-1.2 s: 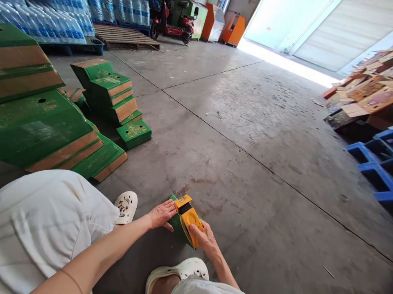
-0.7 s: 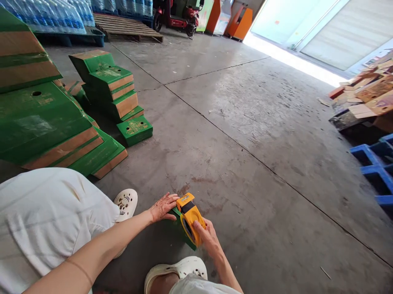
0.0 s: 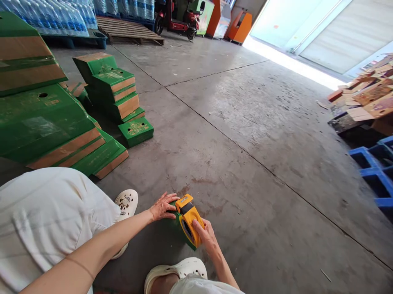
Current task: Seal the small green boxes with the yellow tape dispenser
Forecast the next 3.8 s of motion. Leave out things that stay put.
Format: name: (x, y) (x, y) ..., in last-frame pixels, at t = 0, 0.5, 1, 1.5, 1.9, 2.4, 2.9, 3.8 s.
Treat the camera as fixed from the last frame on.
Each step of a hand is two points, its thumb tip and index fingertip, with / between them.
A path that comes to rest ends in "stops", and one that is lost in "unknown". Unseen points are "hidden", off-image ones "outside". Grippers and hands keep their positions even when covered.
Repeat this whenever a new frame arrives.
yellow tape dispenser: (190, 220) (194, 216) (198, 218) (199, 215) (199, 217) (199, 212) (190, 221) (185, 220)
left hand: (175, 219)/(179, 210) (171, 231)/(182, 211) (174, 224)/(181, 212) (173, 234)/(184, 211) (173, 236)/(186, 210) (174, 235)/(187, 211) (174, 235)/(186, 214) (166, 196)/(167, 196)
right hand: (191, 219)/(189, 225) (198, 214)/(195, 220) (191, 230)/(197, 215) (187, 241)/(188, 214) (185, 241)/(189, 214) (198, 222)/(196, 211) (194, 229)/(191, 211) (186, 223)/(181, 211)

